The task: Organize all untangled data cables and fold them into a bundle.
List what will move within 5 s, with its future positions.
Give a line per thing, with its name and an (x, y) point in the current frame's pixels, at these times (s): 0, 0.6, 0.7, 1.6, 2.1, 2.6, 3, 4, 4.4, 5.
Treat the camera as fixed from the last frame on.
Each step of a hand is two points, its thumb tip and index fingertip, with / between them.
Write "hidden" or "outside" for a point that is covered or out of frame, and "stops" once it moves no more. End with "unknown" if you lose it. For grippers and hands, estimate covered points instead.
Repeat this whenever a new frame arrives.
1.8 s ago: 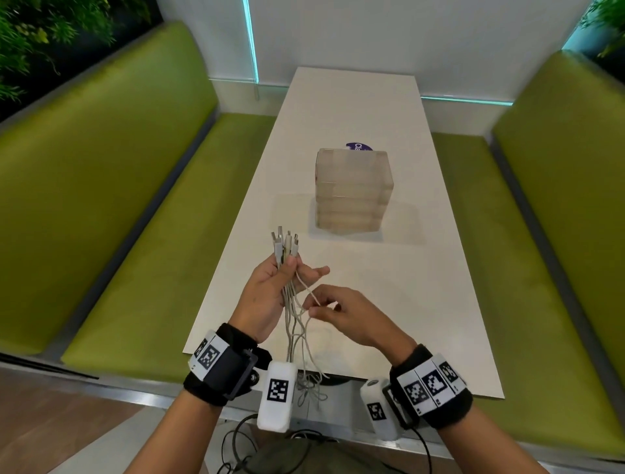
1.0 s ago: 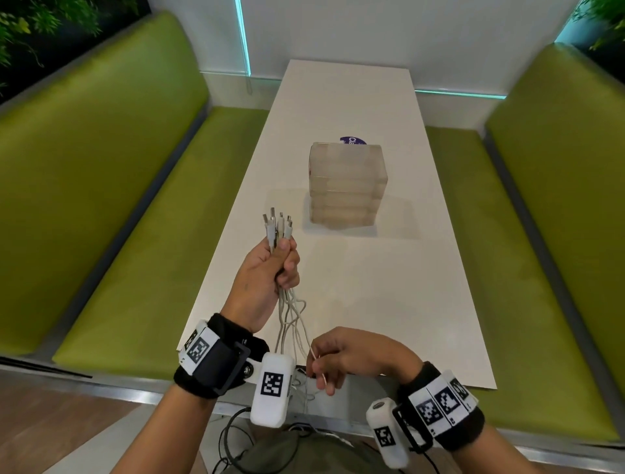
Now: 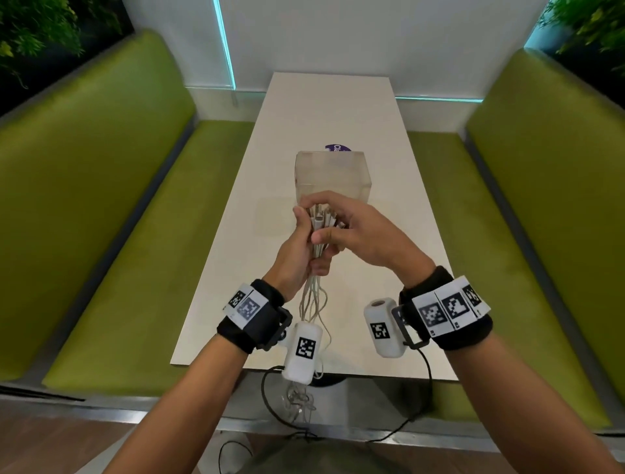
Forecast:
bundle of white data cables: (315, 274) (325, 285) (320, 286) (320, 290) (323, 292) (310, 255) (313, 261) (321, 282) (354, 253) (351, 251)
left hand: (299, 202)/(347, 231) (330, 256)/(347, 269) (330, 253)/(339, 272) (332, 255)/(336, 243) (339, 253)/(343, 258) (294, 199)/(315, 212) (303, 215)/(323, 215) (315, 221)/(331, 235) (339, 269)/(348, 281) (341, 278)/(349, 294)
right hand: (311, 235)/(302, 207) (330, 234)/(330, 211) (334, 226)/(337, 205) (343, 226)/(357, 242) (342, 221)/(354, 239) (327, 211)/(325, 218) (304, 266)/(300, 275) (312, 271)/(318, 297) (351, 226)/(342, 247) (351, 218)/(339, 238)

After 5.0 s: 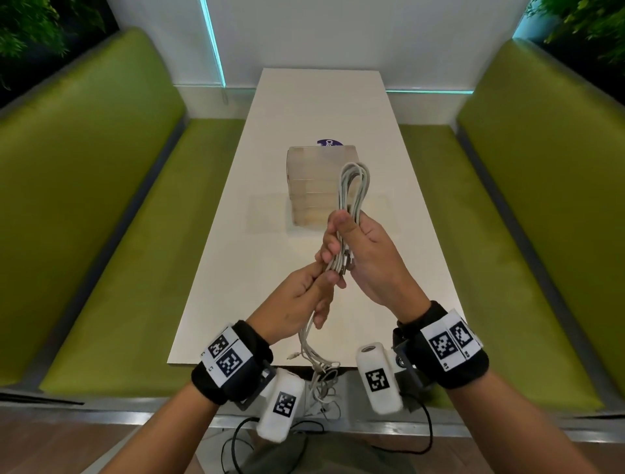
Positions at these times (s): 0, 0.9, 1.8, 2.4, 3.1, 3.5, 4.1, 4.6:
bundle of white data cables: (343, 244) (323, 297) (334, 308) (334, 312) (335, 230) (302, 245) (303, 270) (301, 278)
left hand: (334, 271)/(342, 287) (299, 251)/(342, 311) (339, 291)/(330, 321) (343, 300)/(326, 328) (327, 281)/(337, 286) (279, 230)/(303, 227) (301, 236)/(307, 235) (308, 238)/(308, 248)
right hand: (341, 211)/(330, 231) (354, 289)/(362, 299) (338, 323)/(338, 312) (337, 314)/(356, 318) (355, 226)/(380, 235) (317, 250)/(321, 263) (290, 288)/(308, 301) (292, 302)/(293, 315)

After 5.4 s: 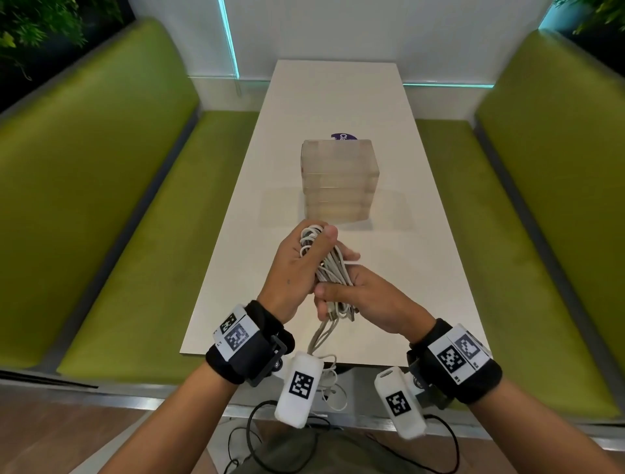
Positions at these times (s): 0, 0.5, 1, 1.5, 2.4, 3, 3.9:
bundle of white data cables: (329, 269) (386, 212) (399, 198) (348, 285) (347, 302) (345, 308) (362, 188)
left hand: (333, 226)/(337, 232) (346, 270)/(352, 295) (343, 271)/(337, 302) (326, 292)/(358, 298) (365, 321)/(362, 316) (357, 296)/(350, 317) (317, 250)/(335, 271)
right hand: (315, 287)/(313, 294) (377, 201)/(363, 225) (377, 210)/(368, 218) (362, 298)/(375, 301) (352, 320)/(359, 314) (345, 329)/(360, 323) (357, 206)/(380, 226)

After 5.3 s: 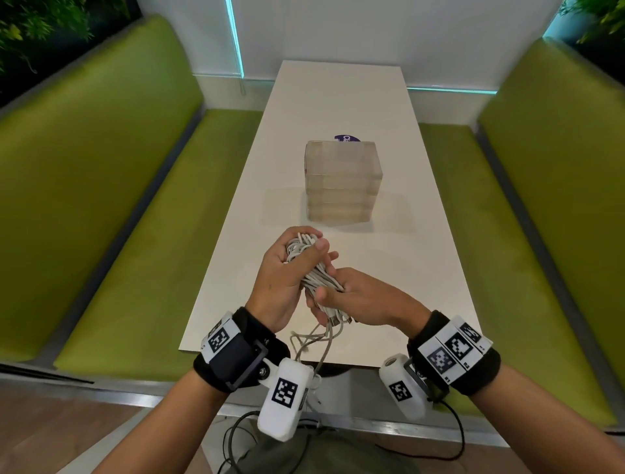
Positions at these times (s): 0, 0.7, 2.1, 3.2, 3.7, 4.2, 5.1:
bundle of white data cables: (316, 274) (322, 274) (350, 235) (348, 293) (355, 254) (341, 231) (322, 255)
left hand: (326, 243)/(322, 231) (335, 247)/(329, 251) (339, 254)/(341, 283) (357, 308)/(351, 305) (352, 282)/(355, 277) (309, 237)/(334, 243) (340, 245)/(329, 220)
right hand: (302, 287)/(315, 313) (305, 288)/(324, 315) (352, 275)/(361, 269) (350, 315)/(360, 307) (360, 271)/(372, 272) (336, 245)/(344, 255) (321, 282)/(320, 278)

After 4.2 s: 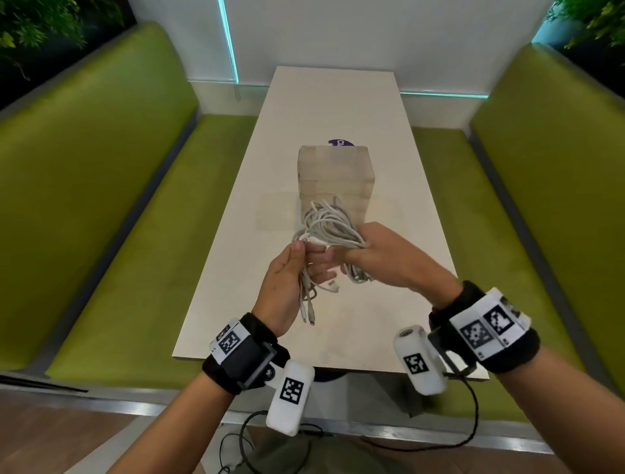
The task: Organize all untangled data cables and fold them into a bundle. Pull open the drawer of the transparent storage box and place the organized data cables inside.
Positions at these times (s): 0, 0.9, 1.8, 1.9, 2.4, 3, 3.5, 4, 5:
bundle of white data cables: (332, 236) (313, 259) (346, 242) (339, 247) (336, 263) (320, 290) (306, 268) (260, 228) (284, 266)
transparent storage box with drawers: (335, 184) (335, 184) (335, 184) (335, 184) (335, 184) (335, 184) (335, 184) (335, 184) (332, 234)
left hand: (300, 242)/(326, 248) (331, 249)/(320, 224) (319, 279)/(320, 287) (318, 278)/(317, 285) (324, 270)/(306, 236) (337, 265)/(333, 253) (320, 244)/(310, 243) (271, 203)/(261, 205) (307, 240)/(304, 232)
right hand: (327, 250)/(334, 259) (313, 286)/(311, 282) (325, 260)/(333, 265) (322, 268)/(328, 266) (322, 294)/(324, 293) (307, 303)/(297, 313) (298, 281)/(297, 291) (294, 199)/(310, 178) (343, 297)/(336, 285)

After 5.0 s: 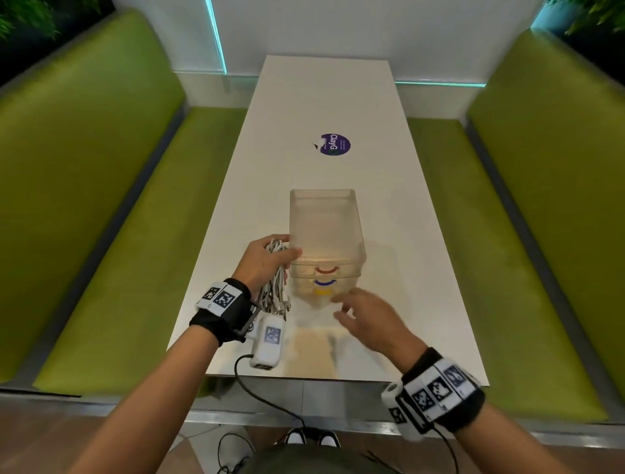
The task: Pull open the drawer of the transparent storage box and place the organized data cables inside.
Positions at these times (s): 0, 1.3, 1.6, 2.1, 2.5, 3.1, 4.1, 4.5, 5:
bundle of white data cables: (275, 277) (271, 279) (273, 298) (305, 306) (318, 320) (308, 309) (313, 309) (317, 308) (313, 300)
clear drawer with yellow handle: (323, 287) (319, 330) (311, 340) (311, 340) (311, 340) (311, 340) (309, 325) (313, 317) (310, 308)
left hand: (299, 248)/(296, 239) (297, 246)/(285, 229) (288, 264)/(287, 266) (266, 264)/(294, 246) (304, 248)/(295, 220) (305, 264)/(308, 238) stops
right hand: (338, 307)/(331, 294) (321, 357)/(316, 338) (271, 321)/(280, 266) (285, 319)/(285, 293) (319, 326)/(320, 318) (302, 303)/(314, 304) (307, 360)/(304, 312) (327, 340)/(315, 314) (325, 327)/(312, 304)

